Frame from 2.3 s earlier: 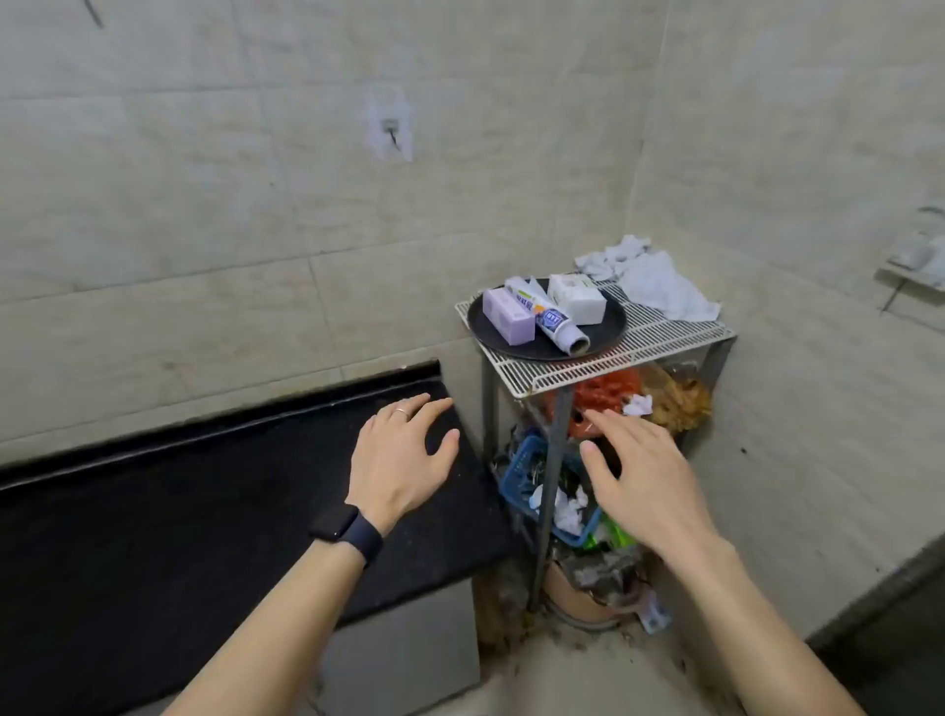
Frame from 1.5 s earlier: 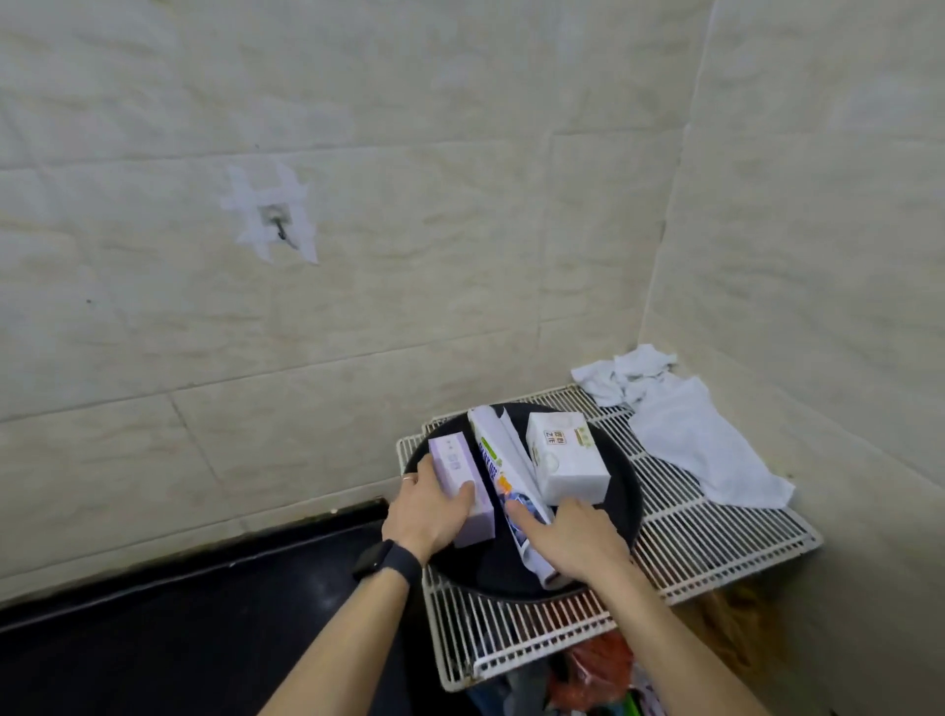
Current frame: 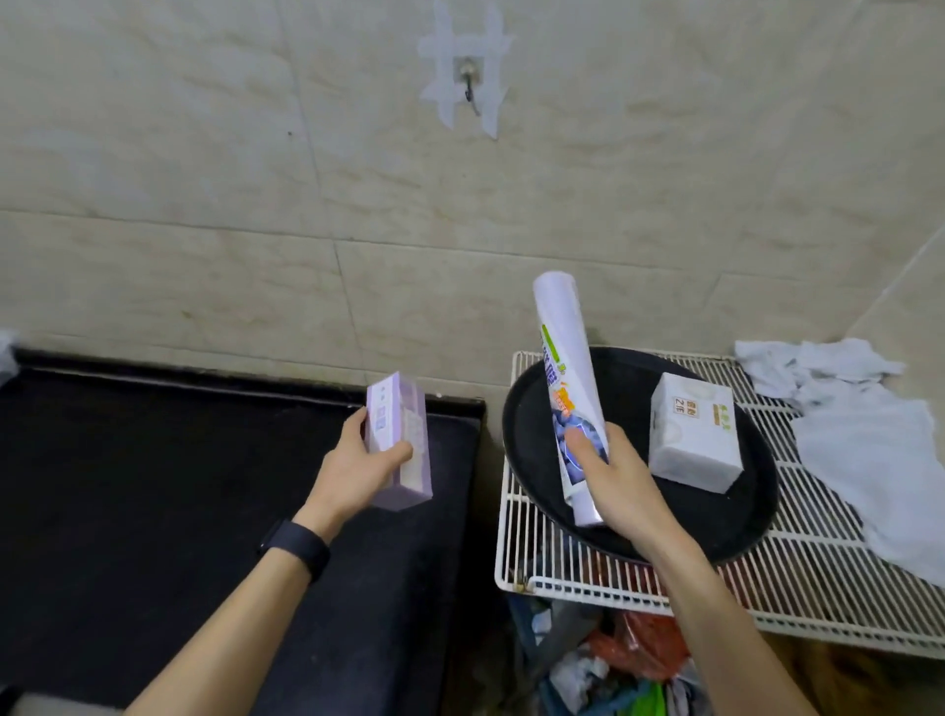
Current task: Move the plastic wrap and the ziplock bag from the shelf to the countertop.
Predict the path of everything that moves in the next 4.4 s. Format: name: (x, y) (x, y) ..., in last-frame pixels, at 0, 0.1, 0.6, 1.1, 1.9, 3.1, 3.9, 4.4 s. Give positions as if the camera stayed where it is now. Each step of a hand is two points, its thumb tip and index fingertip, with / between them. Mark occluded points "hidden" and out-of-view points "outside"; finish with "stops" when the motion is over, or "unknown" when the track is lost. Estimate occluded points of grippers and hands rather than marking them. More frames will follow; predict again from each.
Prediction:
purple ziplock bag box: (400, 440) (372, 451) (139, 554) (115, 499) (110, 511) (144, 520) (157, 509) (157, 509)
printed plastic wrap sleeve: (570, 391) (517, 391) (259, 537) (197, 495) (188, 494) (175, 522) (184, 509) (184, 509)
left hand: (406, 444)/(369, 405) (379, 460)/(341, 419) (162, 565)/(125, 529) (131, 537)/(114, 492) (126, 540)/(103, 500) (142, 536)/(141, 497) (326, 458)/(344, 415) (556, 437)/(563, 391)
right hand: (571, 429)/(574, 429) (524, 428)/(522, 426) (270, 568)/(286, 563) (189, 572)/(232, 527) (169, 555)/(218, 540) (131, 587)/(201, 546) (369, 494)/(398, 460) (642, 438)/(700, 415)

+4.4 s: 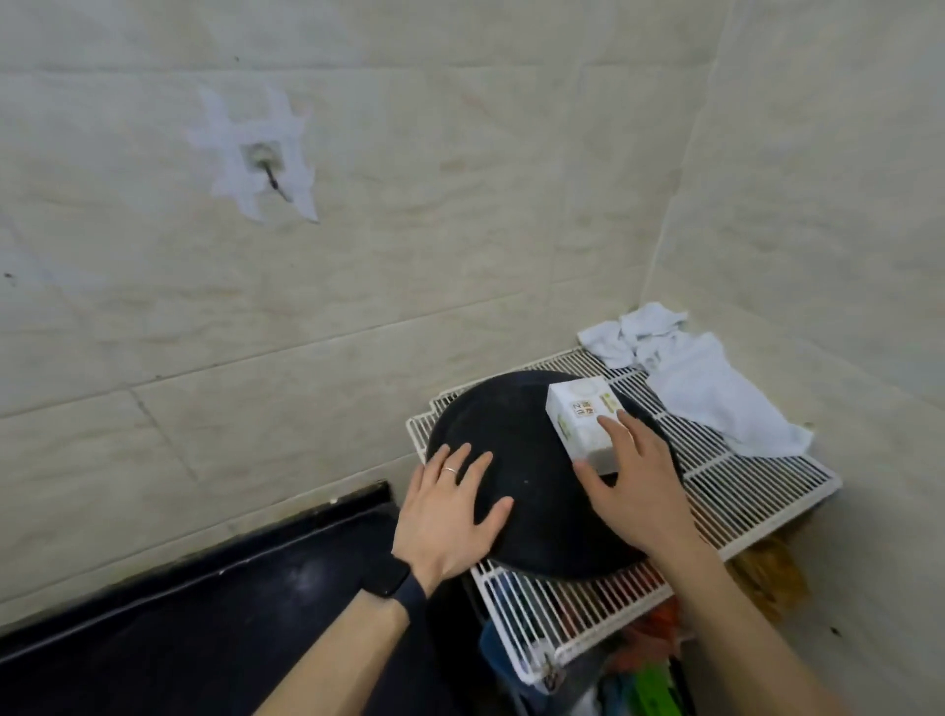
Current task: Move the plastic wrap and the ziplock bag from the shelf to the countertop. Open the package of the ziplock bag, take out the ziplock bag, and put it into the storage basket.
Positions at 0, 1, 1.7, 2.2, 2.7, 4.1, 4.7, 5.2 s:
white tissue pack: (589, 421) (486, 458) outside outside outside outside stops
left hand: (507, 495)/(487, 445) (408, 537)/(390, 483) outside outside outside outside outside outside
right hand: (578, 457)/(606, 414) (485, 498)/(529, 426) outside outside outside outside outside outside

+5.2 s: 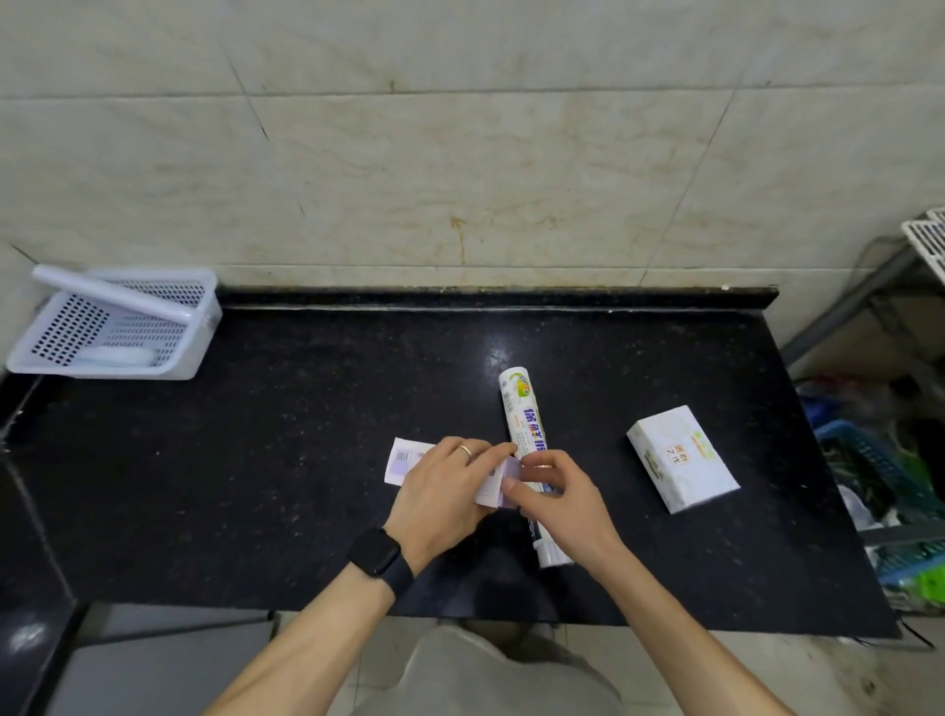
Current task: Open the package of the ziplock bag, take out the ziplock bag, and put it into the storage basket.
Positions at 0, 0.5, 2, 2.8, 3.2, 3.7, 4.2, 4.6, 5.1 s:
purple ziplock bag box: (450, 471) (498, 464) (498, 431) (487, 445) (493, 460) (493, 408) (474, 380) (460, 383) (451, 382)
stack of blue-striped ziplock bags: hidden hidden hidden (499, 428) (510, 448) (497, 408) (506, 397) (498, 400) (505, 404)
left hand: (505, 492)/(511, 439) (500, 493)/(491, 435) (500, 459)/(499, 406) (495, 468)/(483, 397) (488, 488)/(503, 427) (487, 442)/(482, 382) (492, 423)/(490, 374) (483, 431)/(488, 383) (472, 427)/(478, 382)
right hand: (504, 483)/(521, 464) (562, 453)/(545, 445) (534, 431)/(528, 423) (517, 458)/(528, 392) (511, 479)/(516, 430) (530, 429)/(541, 404) (501, 412)/(519, 402) (494, 410)/(502, 411) (516, 418)/(529, 421)

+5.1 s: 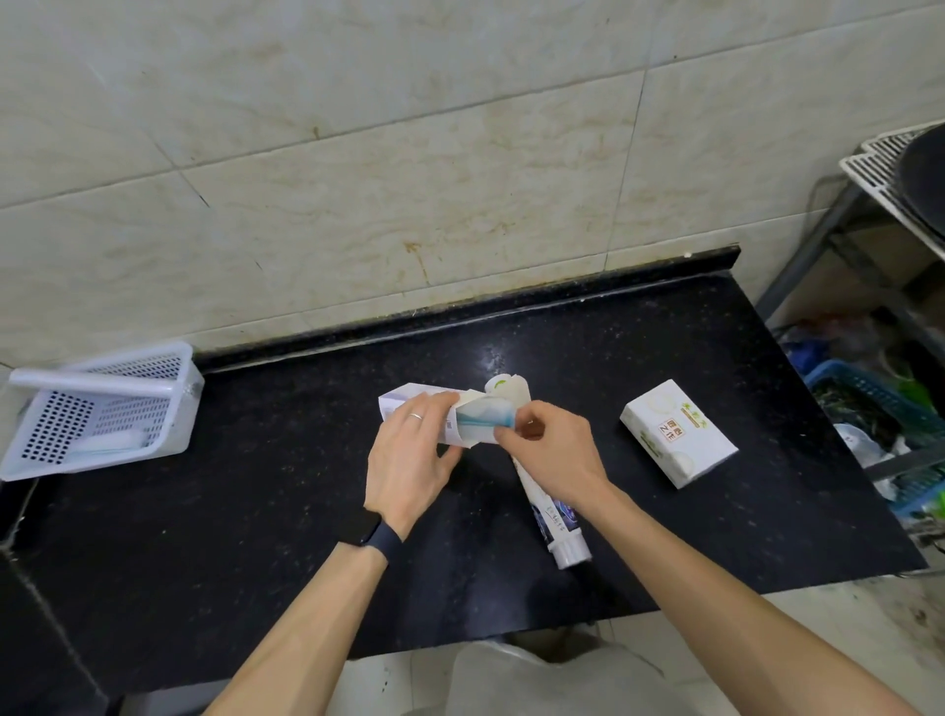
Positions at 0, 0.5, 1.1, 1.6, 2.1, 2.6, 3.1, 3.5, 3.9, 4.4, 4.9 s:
purple ziplock bag box: (425, 409) (422, 393) (382, 433) (394, 497) (391, 502) (391, 502) (391, 502) (391, 502) (391, 502) (403, 500) (405, 505)
stack of blue-striped ziplock bags: (486, 418) (503, 422) (484, 445) (534, 457) (534, 461) (498, 471) (492, 492) (487, 488) (491, 505) (516, 516) (494, 516)
left hand: (459, 447)/(455, 401) (449, 433)/(462, 397) (426, 467)/(423, 422) (424, 524)/(423, 471) (490, 471)/(457, 435) (468, 447)/(475, 463) (466, 466)/(473, 475) (466, 465)/(473, 469) (483, 495)/(483, 491) (412, 520)/(407, 475) (413, 516)/(421, 470)
right hand: (499, 430)/(512, 430) (490, 414)/(497, 418) (516, 453)/(518, 443) (563, 475)/(562, 460) (561, 481)/(557, 467) (530, 506)/(512, 465) (511, 507)/(503, 484) (505, 503)/(502, 493) (497, 513)/(495, 497) (526, 521)/(522, 505) (507, 518)/(504, 506)

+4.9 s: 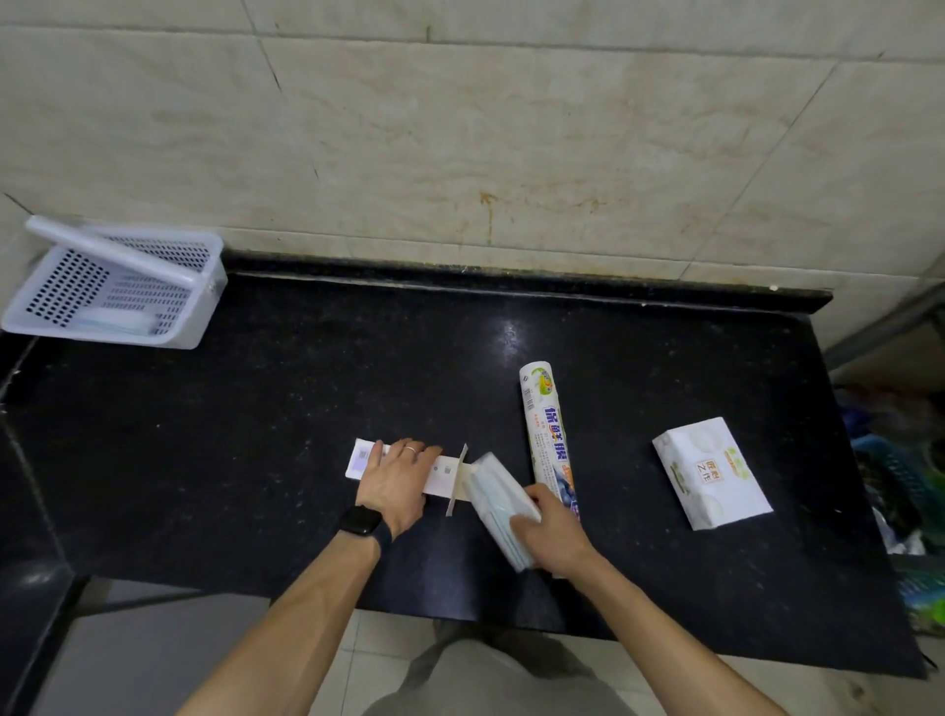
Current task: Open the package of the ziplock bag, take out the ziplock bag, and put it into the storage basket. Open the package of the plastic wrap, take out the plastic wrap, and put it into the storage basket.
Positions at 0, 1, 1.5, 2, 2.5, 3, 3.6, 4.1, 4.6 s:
purple ziplock bag box: (411, 469) (374, 478) (374, 478) (374, 478) (374, 478) (374, 478) (374, 478) (374, 478) (414, 477)
stack of blue-striped ziplock bags: (503, 509) (390, 467) (164, 386) (138, 287) (146, 320) stops
left hand: (418, 484)/(437, 439) (361, 437)/(360, 438) (114, 377)/(121, 379) (73, 306)/(85, 289) (106, 318)/(131, 309) (127, 317)/(143, 307) (126, 306)/(137, 307) (212, 360)/(224, 345) (395, 496)/(423, 440)
right hand: (517, 516)/(516, 502) (400, 483)/(393, 456) (200, 396)/(210, 396) (162, 285)/(171, 284) (170, 301)/(180, 302) (169, 314)/(169, 297) (149, 314)/(160, 316) (275, 394)/(273, 383) (513, 491)/(554, 468)

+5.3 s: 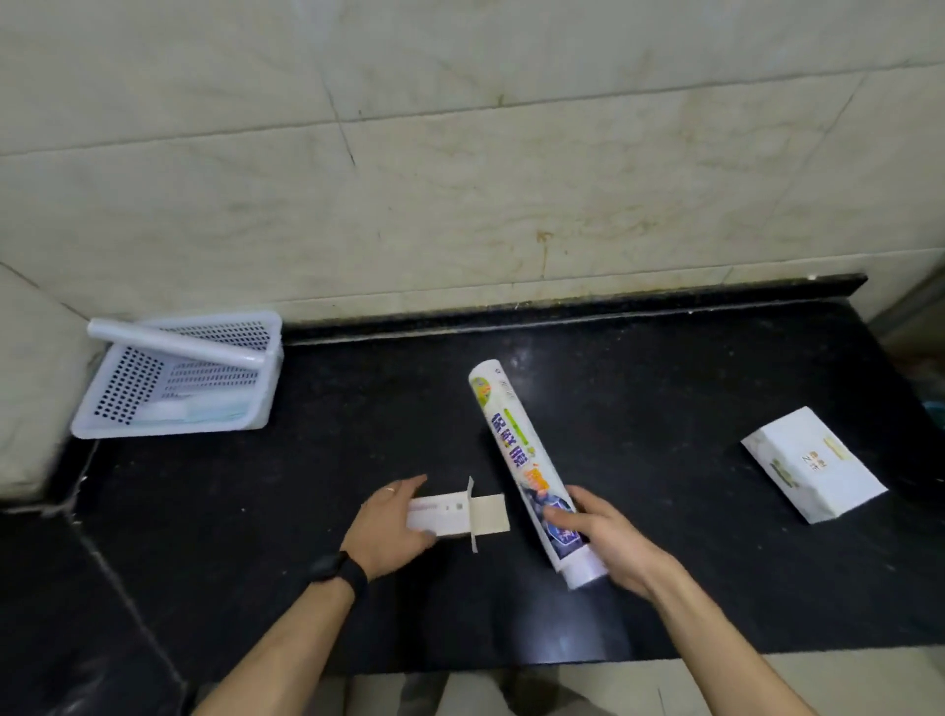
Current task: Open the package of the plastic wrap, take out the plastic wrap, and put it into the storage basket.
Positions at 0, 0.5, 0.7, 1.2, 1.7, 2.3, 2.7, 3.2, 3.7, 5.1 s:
purple ziplock bag box: (443, 515) (410, 522) (410, 522) (410, 522) (410, 522) (410, 522) (410, 522) (410, 522) (410, 522) hidden
printed plastic wrap sleeve: (532, 469) (336, 505) (320, 504) (335, 474) (343, 481) (422, 459) (527, 448) (488, 473) (441, 475) hidden
thick white plastic wrap roll: (582, 570) (463, 582) (442, 584) (373, 498) (390, 516) (329, 453) (370, 476) (390, 508) (231, 463) (151, 359)
left hand: (433, 529)/(423, 477) (368, 451)/(331, 443) (339, 439)/(302, 437) (342, 456)/(320, 440) (338, 444)/(337, 444) (286, 414)/(287, 417) (329, 429)/(332, 436) (353, 459)/(356, 459) (200, 436)/(209, 431) (136, 338)/(140, 344)
right hand: (543, 519)/(540, 503) (378, 521)/(391, 518) (359, 502)/(370, 505) (377, 473)/(367, 490) (383, 480)/(378, 486) (460, 469)/(455, 474) (559, 507)/(571, 462) (491, 517)/(503, 482) (248, 513)/(272, 480) (221, 347)/(230, 339)

